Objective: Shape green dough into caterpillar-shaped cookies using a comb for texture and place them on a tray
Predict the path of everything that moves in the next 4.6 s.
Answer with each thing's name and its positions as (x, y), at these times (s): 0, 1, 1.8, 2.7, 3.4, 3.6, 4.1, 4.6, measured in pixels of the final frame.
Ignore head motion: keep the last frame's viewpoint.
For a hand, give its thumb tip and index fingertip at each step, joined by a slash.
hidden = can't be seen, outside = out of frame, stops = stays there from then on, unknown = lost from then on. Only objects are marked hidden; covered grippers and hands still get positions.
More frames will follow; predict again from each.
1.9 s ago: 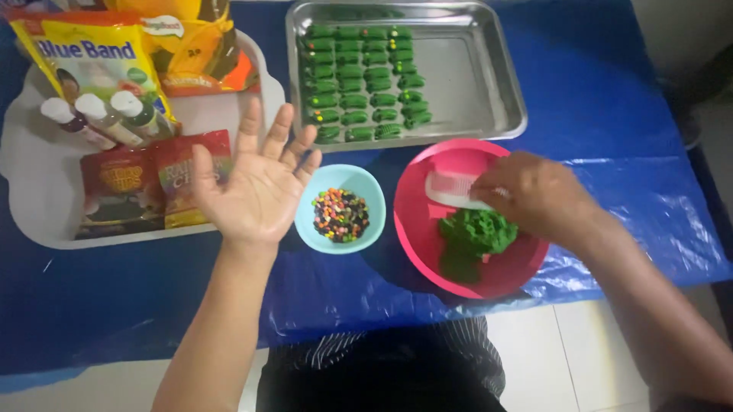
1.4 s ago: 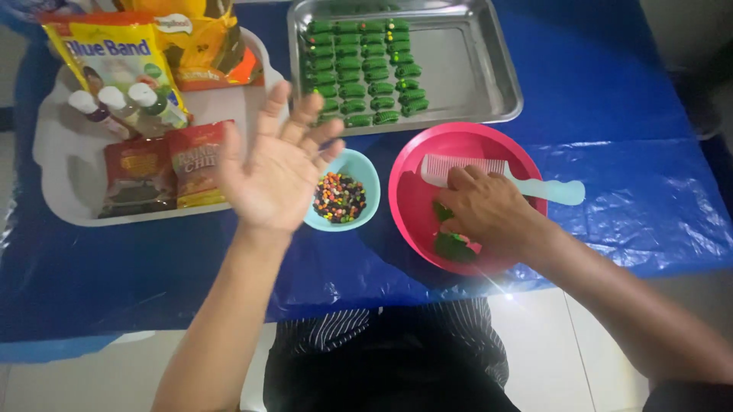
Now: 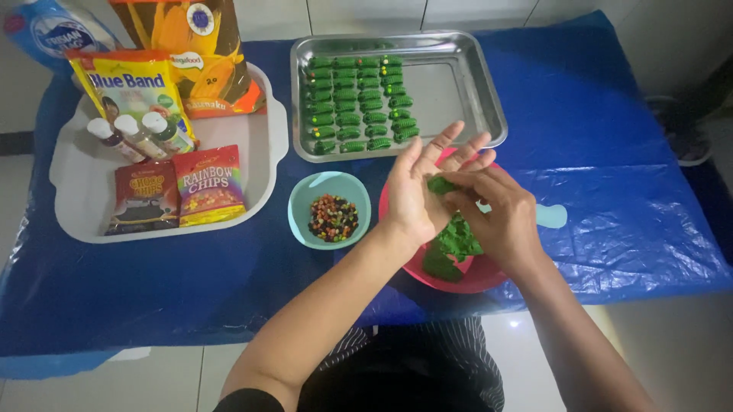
small green dough piece: (441, 184) (416, 183) (416, 197) hidden hidden hidden hidden hidden
left hand: (415, 138)/(456, 125) (381, 140)/(428, 120) (386, 149)/(444, 130) (371, 146)/(441, 132) (369, 152)/(451, 146) (364, 146)/(426, 121) (352, 138)/(406, 129) (315, 181)/(370, 139)
right hand: (445, 195)/(446, 175) (473, 231)/(466, 209) (404, 222)/(407, 208) (383, 196)/(403, 105) (422, 146)/(423, 68) (369, 251)/(348, 160) (372, 212)/(359, 122) (372, 187)/(361, 108)

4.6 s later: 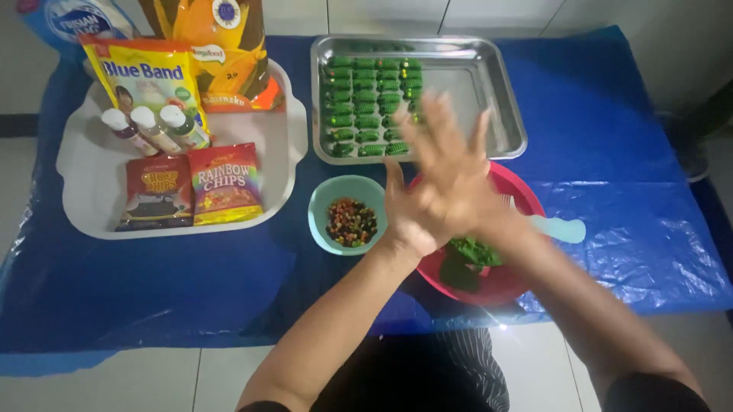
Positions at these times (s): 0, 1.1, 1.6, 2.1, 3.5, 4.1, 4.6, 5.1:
small green dough piece: hidden (437, 199) (433, 194) (429, 186) hidden (505, 172) (467, 181) (434, 190)
left hand: (347, 186)/(405, 146) (380, 154)/(465, 148) (381, 149)/(458, 139) (395, 140)/(441, 127) (424, 160)/(446, 131) (416, 158)/(465, 145) (426, 173)/(460, 165) (434, 163)/(432, 140)
right hand: (406, 196)/(398, 113) (435, 146)/(436, 63) (460, 140)/(451, 72) (428, 197)/(435, 183) (484, 183)/(478, 176) (504, 181)/(507, 166) (423, 187)/(429, 121) (438, 205)/(441, 178)

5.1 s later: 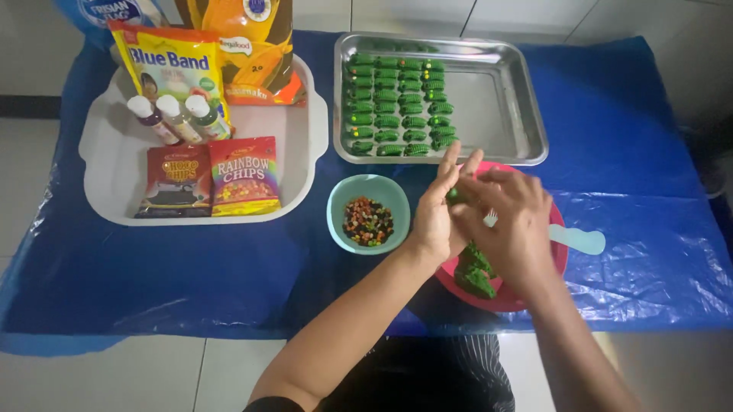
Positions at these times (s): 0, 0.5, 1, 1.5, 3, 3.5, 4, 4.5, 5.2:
light blue plastic comb: (553, 232) (553, 232) (549, 225) (546, 233) (523, 217) (518, 215) (511, 206) stops
small green dough piece: (454, 195) (496, 172) (497, 166) (497, 158) hidden (491, 186) (479, 181) (479, 173) (482, 171)
left hand: (456, 168)/(453, 145) (408, 158)/(424, 128) (421, 165)/(441, 131) (456, 179)/(499, 178) (449, 165)/(493, 163) (441, 169)/(489, 162) (429, 165)/(472, 151) stops
right hand: (458, 210)/(463, 184) (488, 183)/(492, 170) (471, 188)/(478, 179) (489, 169)/(500, 154) (475, 150)/(492, 99) (499, 153)/(511, 136) (475, 190)/(482, 180) (486, 175)/(487, 174) (490, 179)/(488, 166)

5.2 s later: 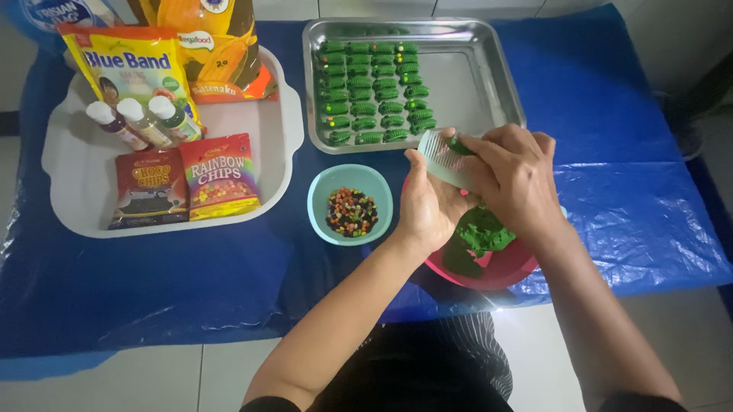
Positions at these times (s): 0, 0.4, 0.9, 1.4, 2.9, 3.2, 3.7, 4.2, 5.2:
light blue plastic comb: (490, 181) (488, 178) (479, 172) (483, 171) (505, 193) stops
small green dough piece: (460, 147) (461, 142) (451, 141) (452, 136) (449, 166) (420, 165) (415, 163) (314, 151) (287, 164)
left hand: (403, 148)/(453, 132) (400, 146)/(448, 127) (395, 148)/(435, 128) (392, 142)/(433, 122) (427, 143)/(441, 122) (407, 139)/(432, 112) (402, 135)/(423, 107) (296, 114)/(317, 74) (260, 128)/(300, 101)
right hand: (468, 154)/(466, 141) (481, 160)/(478, 134) (473, 181)/(475, 171) (489, 245)/(488, 225) (452, 179)/(452, 161) (443, 173)/(446, 147) (432, 168)/(434, 159) (404, 174)/(402, 174) (339, 199)/(346, 204)

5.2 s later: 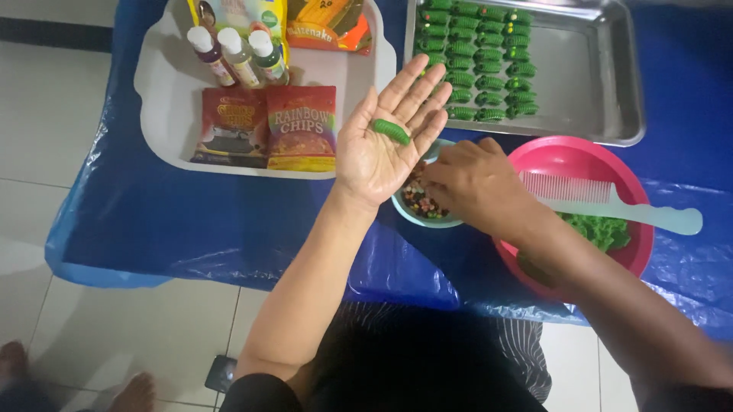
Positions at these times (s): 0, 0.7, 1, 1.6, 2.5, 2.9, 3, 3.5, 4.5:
small green dough piece: (391, 130) (391, 134) (396, 132) (383, 128) (387, 131) (401, 139) (406, 145) (379, 127) (391, 133)
left hand: (374, 86)/(421, 63) (378, 95)/(422, 65) (384, 99)/(424, 69) (353, 92)/(392, 65) (364, 91)/(398, 63) (386, 98)/(423, 71) (394, 104)/(429, 76) (361, 92)/(386, 58) (376, 93)/(410, 61)
right hand: (431, 178)/(437, 185) (390, 149)/(394, 137) (393, 140)/(404, 122) (417, 192)/(420, 192) (418, 194)/(422, 192) (431, 149)/(430, 138) (429, 135)/(423, 122) (435, 157)/(436, 158) (436, 176)/(442, 180)

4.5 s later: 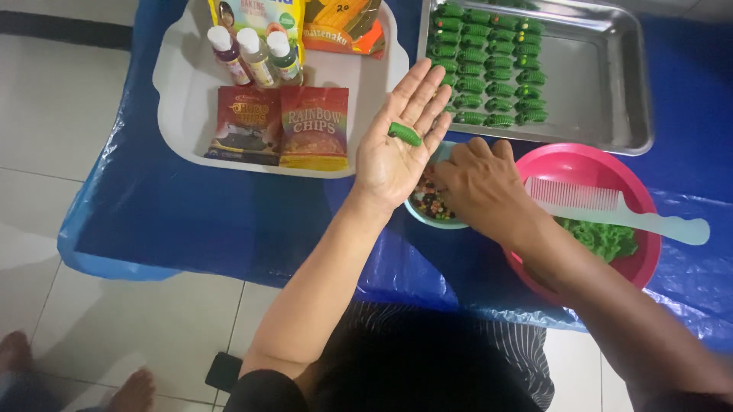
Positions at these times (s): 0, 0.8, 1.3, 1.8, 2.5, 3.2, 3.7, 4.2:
small green dough piece: (404, 134) (419, 142) (416, 139) (422, 139) (422, 140) (563, 90) (548, 121) (548, 124)
left hand: (392, 94)/(425, 64) (410, 102)/(447, 77) (407, 101)/(448, 75) (381, 99)/(431, 73) (358, 101)/(424, 64) (353, 93)/(417, 58) (362, 88)/(424, 58) (367, 92)/(428, 62)
right hand: (445, 178)/(451, 182) (446, 138)/(437, 133) (432, 125)/(417, 126) (419, 139)/(418, 124) (422, 149)/(416, 127) (570, 94)/(566, 91) (555, 125)/(550, 121) (559, 133)/(559, 124)

